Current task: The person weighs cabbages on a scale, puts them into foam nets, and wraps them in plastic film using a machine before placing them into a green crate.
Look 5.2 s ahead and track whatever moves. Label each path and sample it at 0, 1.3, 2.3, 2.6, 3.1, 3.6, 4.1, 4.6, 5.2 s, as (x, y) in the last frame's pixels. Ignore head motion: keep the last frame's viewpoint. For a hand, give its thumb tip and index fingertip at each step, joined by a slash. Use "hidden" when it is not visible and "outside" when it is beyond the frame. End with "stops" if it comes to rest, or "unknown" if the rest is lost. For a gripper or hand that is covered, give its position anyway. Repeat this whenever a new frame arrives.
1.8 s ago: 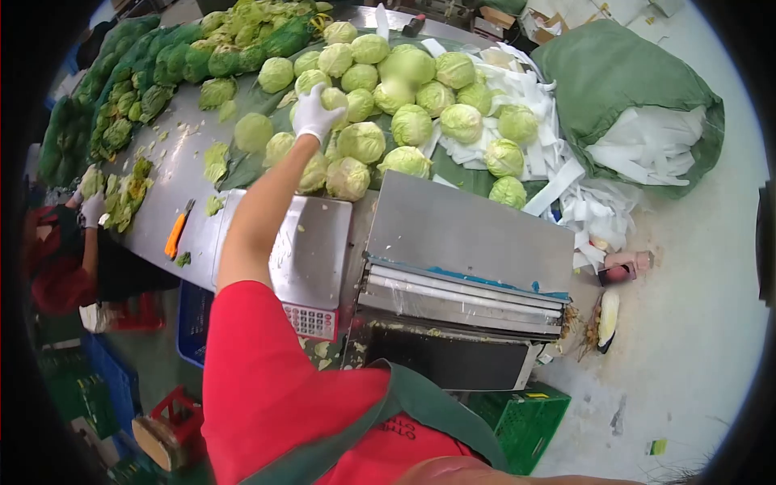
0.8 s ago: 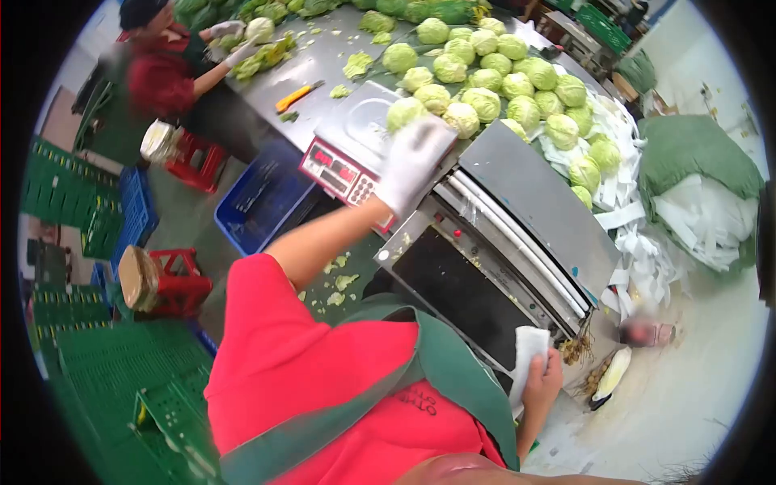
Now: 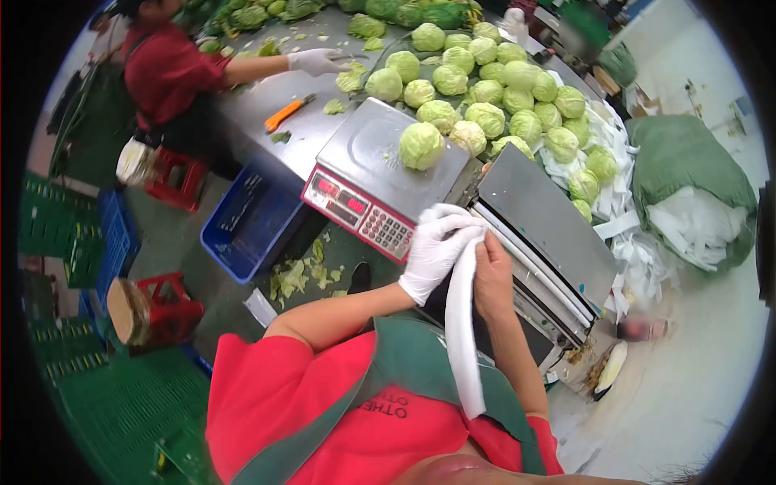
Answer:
green cabbage: (421, 145) (425, 215) (573, 245) (575, 254) stops
green cabbage: (420, 93) (420, 93) (420, 93) (385, 87) (429, 98) (413, 151) (391, 163) stops
white foam net: (461, 318) (424, 203) (574, 246) (575, 254) stops
white foam net: hidden hidden hidden hidden hidden hidden (643, 237) (663, 302) (560, 410)
left hand: (472, 232)/(476, 225) (387, 160)/(420, 168) (410, 100)/(431, 82) (423, 93)/(435, 85) (430, 113)/(447, 87) (420, 172)/(436, 129) (393, 233)/(375, 207) (518, 306)/(522, 290) (566, 404)/(592, 377)
right hand: (475, 242)/(468, 228) (468, 196)/(459, 199) (596, 234)/(589, 231) (603, 253)/(604, 246) (611, 310)/(612, 304) (630, 300)/(629, 294) (650, 244)/(657, 236) (665, 299)/(665, 302) (561, 400)/(558, 390)

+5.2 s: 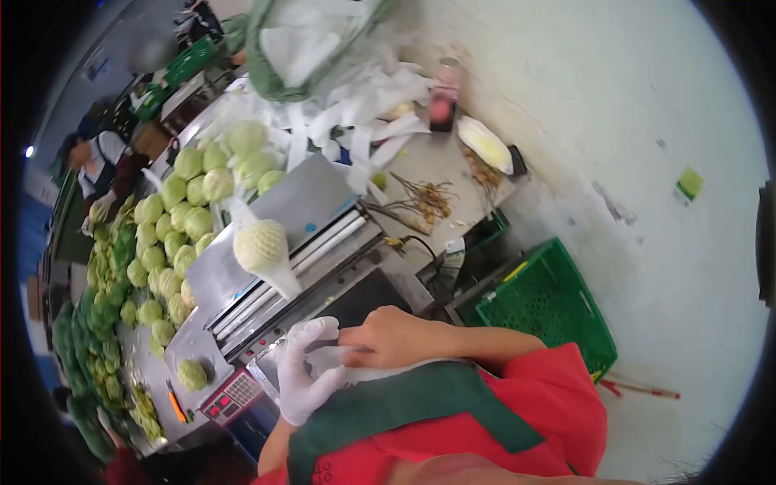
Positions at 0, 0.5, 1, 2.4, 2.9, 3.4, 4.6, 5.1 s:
green cabbage: (259, 246) (259, 246) (259, 246) (259, 246) (259, 246) (259, 246) (270, 234) (273, 233)
green cabbage: (192, 375) (192, 375) (192, 375) (192, 375) (200, 392) (242, 422) (239, 259) (239, 259)
white foam net: (259, 246) (259, 246) (259, 246) (259, 246) (259, 246) (259, 246) (270, 235) (273, 233)
white foam net: (364, 366) (370, 348) (362, 355) (211, 390) (193, 379) (235, 405) (243, 265) (245, 264)
left hand: (340, 372)/(315, 326) (341, 339)/(320, 303) (323, 343)/(310, 324) (202, 403)/(206, 395) (181, 400)/(191, 381) (192, 397)/(205, 376) (222, 241)/(229, 241) (223, 235)/(236, 234)
right hand: (346, 364)/(349, 350) (356, 343)/(365, 331) (346, 353)/(356, 339) (190, 389)/(185, 379) (184, 373)/(191, 369) (224, 364)/(232, 372) (258, 222)/(272, 216) (100, 84)/(89, 53)

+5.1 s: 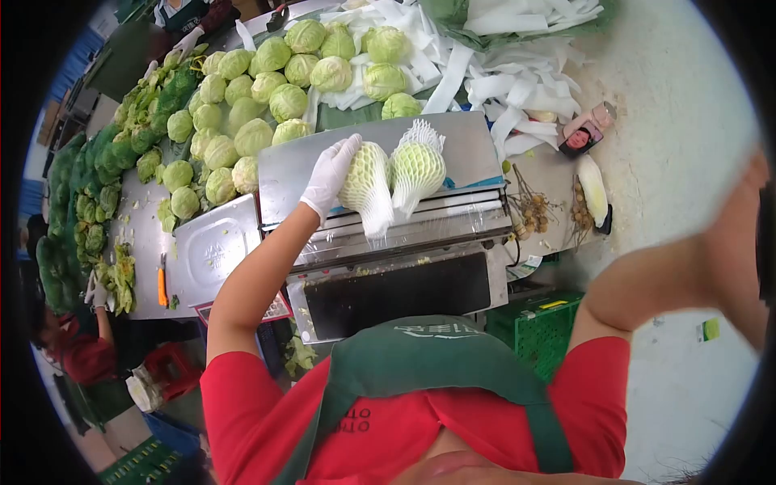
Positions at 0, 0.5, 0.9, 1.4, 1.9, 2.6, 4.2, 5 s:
left hand: (356, 140)/(364, 144) (309, 167)/(309, 158) (284, 214)/(289, 207) (318, 227)/(325, 221) (368, 277)/(376, 276) (362, 320)/(367, 318) (353, 316)/(352, 318) (347, 317)/(347, 316)

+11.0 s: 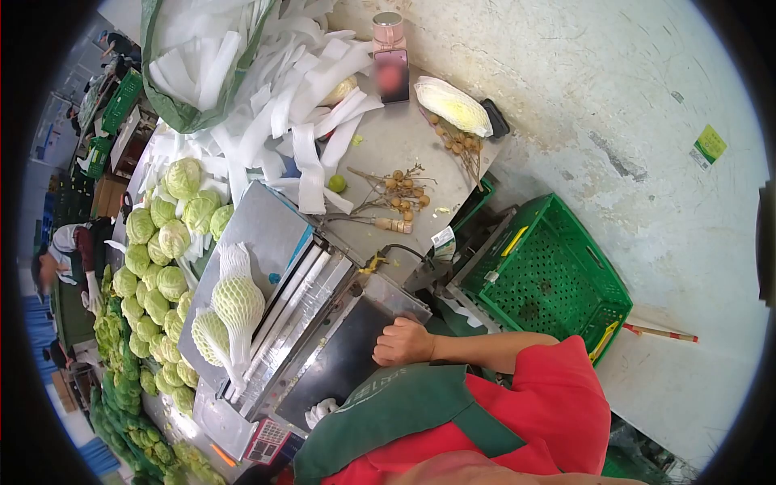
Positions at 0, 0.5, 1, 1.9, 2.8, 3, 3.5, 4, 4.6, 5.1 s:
green cabbage: (238, 302) (238, 302) (238, 302) (234, 304) (232, 305) (232, 305) (232, 305) (236, 306) (233, 300) (304, 379)
green cabbage: (211, 335) (211, 335) (211, 335) (220, 334) (218, 336) (218, 336) (218, 336) (216, 337) (214, 335) (285, 408)
white foam net: (238, 302) (238, 302) (238, 302) (236, 302) (236, 300) (236, 300) (236, 300) (237, 306) (233, 300) (303, 381)
white foam net: (212, 336) (212, 336) (212, 336) (230, 335) (225, 332) (225, 332) (225, 332) (221, 336) (218, 334) (290, 405)
clear plastic film sheet: hidden hidden hidden (268, 358) (263, 360) (258, 366) (198, 342) (226, 329) (223, 326) (287, 391)
left hand: (327, 403)/(327, 403) (326, 402)/(327, 402) (330, 402)/(331, 403) (191, 334)/(195, 320) (236, 398)/(234, 385) (231, 399)/(232, 395) (166, 369)/(157, 354) (197, 354)/(207, 328) (208, 348)/(196, 335) (249, 408)/(278, 396)

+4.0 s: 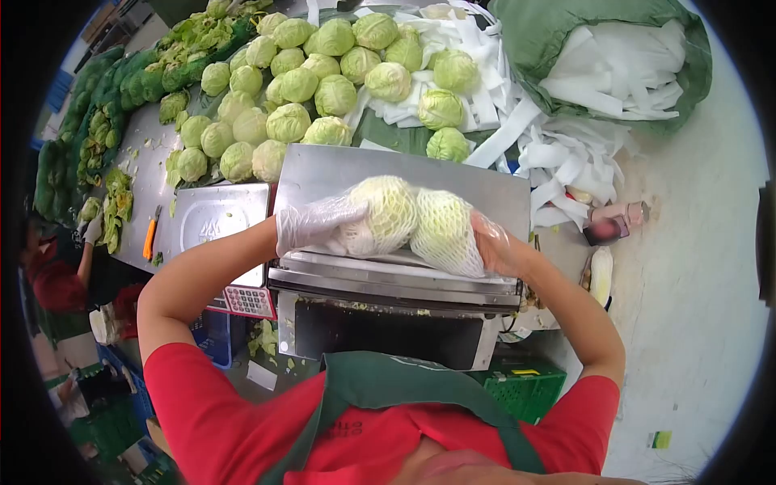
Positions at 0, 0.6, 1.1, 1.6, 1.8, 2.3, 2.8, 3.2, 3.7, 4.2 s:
green cabbage: (444, 230) (443, 222) (433, 343) (421, 349) (421, 349) (430, 376) (423, 405) (432, 457) (489, 435) (517, 385)
green cabbage: (381, 215) (381, 211) (362, 335) (365, 350) (364, 350) (378, 373) (369, 397) (388, 442) (500, 413) (536, 383)
white foam net: (444, 230) (443, 222) (431, 343) (421, 349) (421, 349) (430, 376) (423, 405) (432, 457) (489, 435) (517, 385)
white foam net: (381, 217) (381, 213) (367, 337) (369, 352) (368, 351) (380, 372) (375, 398) (388, 446) (500, 414) (536, 383)
clear plastic film sheet: (410, 228) (408, 222) (397, 332) (392, 348) (390, 349) (401, 375) (399, 402) (416, 454) (496, 425) (528, 384)
left hand: (374, 214)/(383, 197) (357, 207)/(390, 198) (356, 313)/(364, 319) (346, 358)/(362, 344) (318, 374)/(319, 369) (304, 359)/(314, 368) (397, 375)/(406, 372) (440, 436)/(455, 402) (490, 394)/(493, 387) (443, 368)/(450, 362)
right hand: (460, 242)/(455, 207) (472, 225)/(443, 227) (443, 336)/(425, 328) (454, 345)/(427, 353) (452, 381)/(448, 370) (482, 379)/(480, 387) (408, 403)/(398, 390) (473, 453)/(441, 446) (503, 452)/(501, 423) (528, 387)/(525, 388)

